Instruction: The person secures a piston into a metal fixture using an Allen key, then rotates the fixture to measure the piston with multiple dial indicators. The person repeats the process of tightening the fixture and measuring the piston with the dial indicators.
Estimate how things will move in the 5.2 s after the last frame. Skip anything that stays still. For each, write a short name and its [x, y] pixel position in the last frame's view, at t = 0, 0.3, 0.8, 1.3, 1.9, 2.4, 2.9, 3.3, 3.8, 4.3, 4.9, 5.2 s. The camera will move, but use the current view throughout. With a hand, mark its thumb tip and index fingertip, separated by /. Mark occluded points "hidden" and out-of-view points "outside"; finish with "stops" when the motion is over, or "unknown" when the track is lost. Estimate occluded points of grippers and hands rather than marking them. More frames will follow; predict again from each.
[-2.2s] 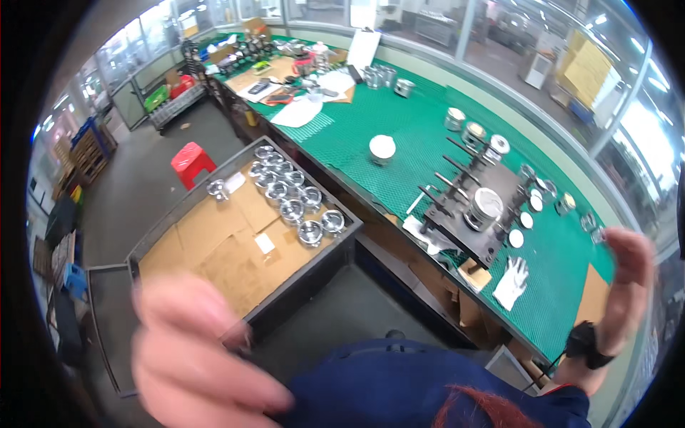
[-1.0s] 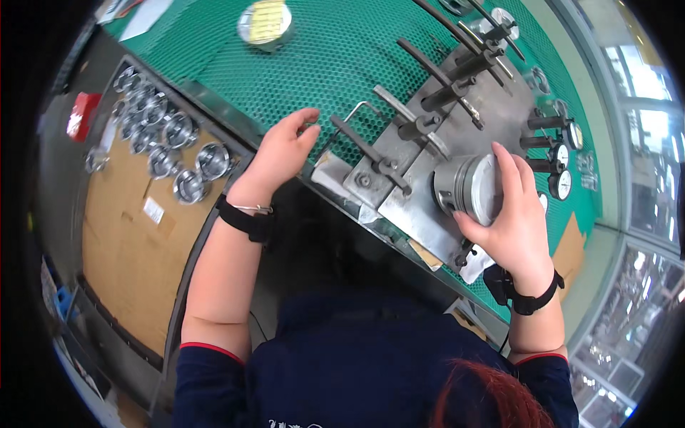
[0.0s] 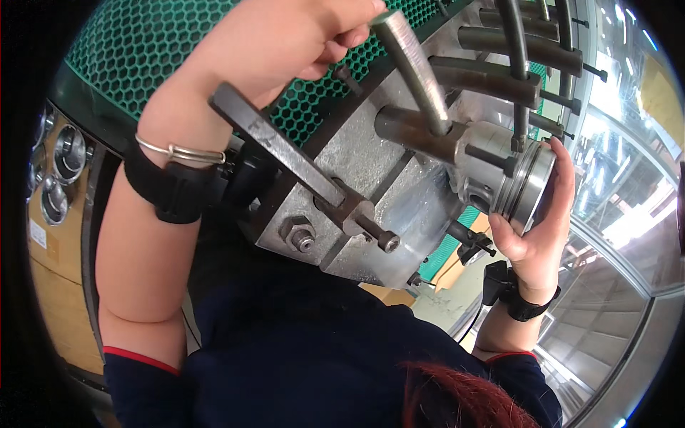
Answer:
silver metal piston: [505, 178] [503, 184] [503, 190] [530, 146] [539, 147] [534, 135] stops
L-shaped Allen key: hidden hidden hidden [299, 27] [370, 3] outside outside [302, 29] [310, 13] outside outside [328, 14]
left hand: [379, 7]/[392, 31] [357, 13]/[353, 34] [363, 5]/[373, 22] outside/[350, 15] outside outside/[419, 4] outside/[425, 7] outside outside outside outside outside/[395, 7]
right hand: [494, 218]/[555, 142] [499, 217]/[561, 137] [489, 218]/[549, 147] [519, 173]/[572, 112] [554, 170]/[595, 116] [553, 52]/[529, 39] [556, 66]/[526, 53] [551, 68]/[522, 58] [555, 66]/[528, 56] [564, 71]/[535, 59] stops

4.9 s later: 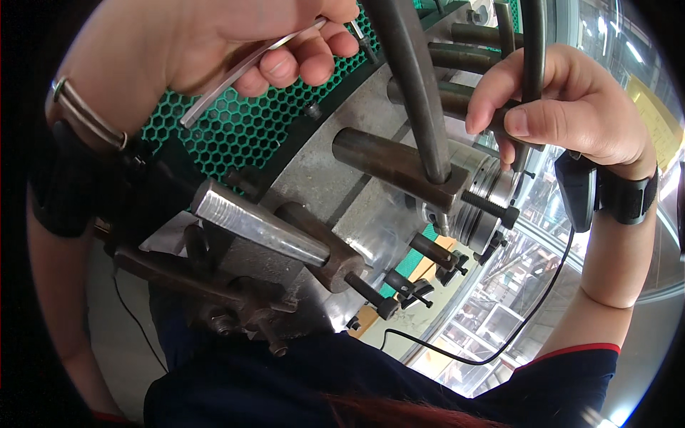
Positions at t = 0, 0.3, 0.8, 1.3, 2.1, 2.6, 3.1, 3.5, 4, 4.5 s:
L-shaped Allen key: [257, 58] [233, 94] [225, 109] [216, 107] [199, 106] [272, 47] [334, 15] [306, 14] [272, 15] [389, 169]
left hand: [353, 9]/[354, 55] [358, 26]/[315, 65] [331, 50]/[307, 62] [334, 22]/[289, 59] [352, 15]/[298, 49] [324, 34]/[311, 25] [303, 29]/[314, 8] [303, 32]/[309, 18] [234, 50]/[221, 75] unknown
right hand: [516, 134]/[484, 121] [516, 139]/[482, 124] [499, 132]/[470, 122] [504, 123]/[472, 114] [510, 135]/[475, 119] [513, 145]/[480, 126] [476, 130]/[432, 116] [518, 136]/[466, 118] [509, 393]/[524, 357] outside

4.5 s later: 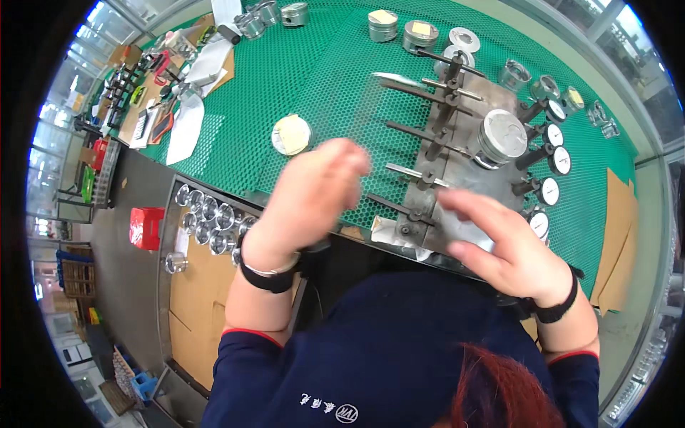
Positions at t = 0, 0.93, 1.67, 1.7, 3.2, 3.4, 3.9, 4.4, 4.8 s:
L-shaped Allen key: [459, 155] [608, 227] [594, 239] [592, 239] [542, 210] [541, 211] [537, 210] [532, 185] [527, 176]
right hand: [453, 247]/[449, 199] [619, 211]/[608, 212] [595, 229]/[588, 234] [590, 231]/[584, 237] [542, 213]/[536, 217] [541, 213]/[535, 217] [537, 211]/[531, 215] [536, 186]/[527, 198] [533, 176]/[524, 188]

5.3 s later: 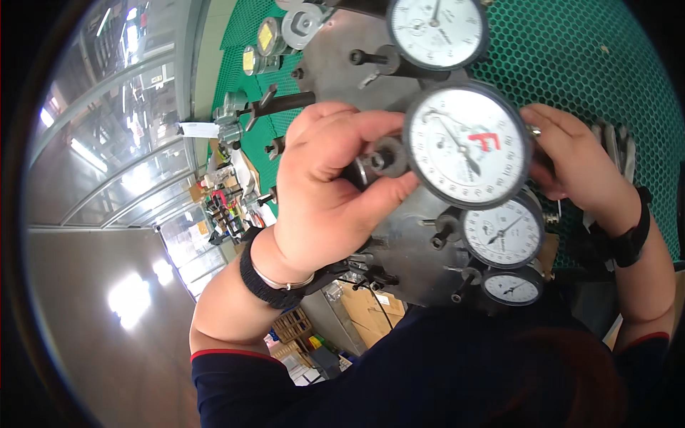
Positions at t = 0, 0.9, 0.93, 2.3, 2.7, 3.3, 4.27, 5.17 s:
left hand: [407, 179]/[400, 131] [403, 188]/[404, 133] stops

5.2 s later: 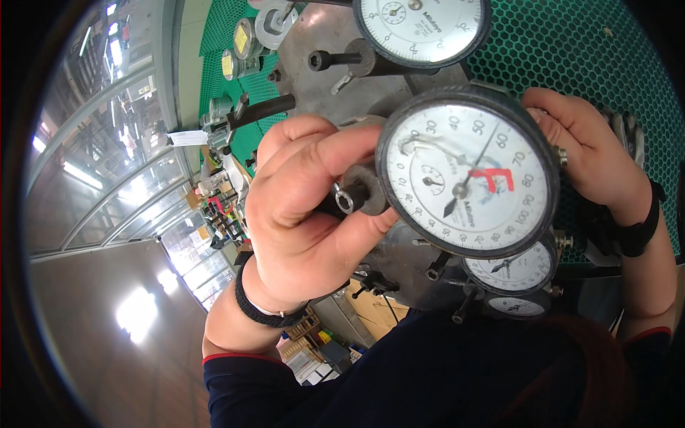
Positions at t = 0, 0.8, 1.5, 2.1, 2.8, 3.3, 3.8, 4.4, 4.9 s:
left hand: [391, 207]/[377, 137] [376, 245]/[258, 132] [378, 230]/[265, 141] [396, 208]/[375, 148] [411, 212]/[420, 151] [409, 214]/[411, 148] [409, 215]/[409, 146] [408, 212]/[406, 147] [412, 213]/[401, 147]
right hand: [525, 116]/[526, 135] [552, 119]/[554, 169] [549, 113]/[557, 166] [535, 109]/[532, 148] [542, 112]/[548, 141] [540, 114]/[549, 145] unknown

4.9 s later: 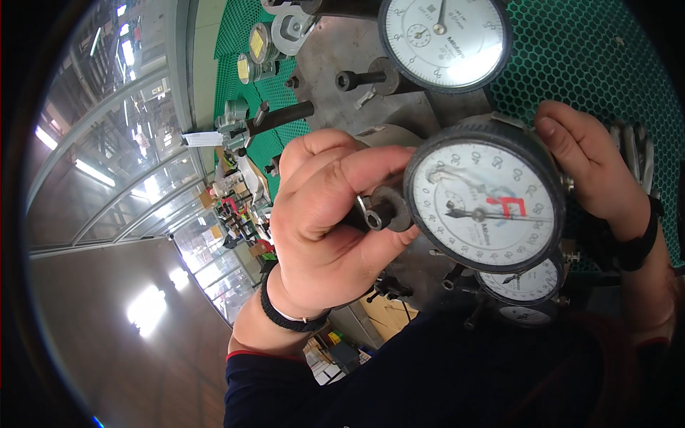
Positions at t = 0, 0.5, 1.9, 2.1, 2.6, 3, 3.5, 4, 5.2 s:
silver metal piston: hidden hidden [355, 185] [364, 192] [331, 135] [334, 120] [334, 120] hidden hidden
L-shaped Allen key: hidden hidden [538, 129] [544, 135] [603, 141] [558, 74] [555, 116] [568, 170] hidden
left hand: [411, 222]/[399, 161] [411, 223]/[400, 158] [383, 231]/[309, 138] [378, 243]/[303, 140] [346, 180]/[273, 99] [357, 149]/[315, 57] [393, 127]/[376, 75] [397, 125]/[386, 77] [403, 117]/[392, 67]
right hand: [535, 122]/[548, 156] [534, 122]/[548, 156] [557, 128]/[555, 163] [556, 128]/[558, 161] [606, 147]/[607, 183] [550, 84]/[566, 122] [513, 49]/[517, 90] [511, 56]/[527, 90] [521, 63]/[506, 82]

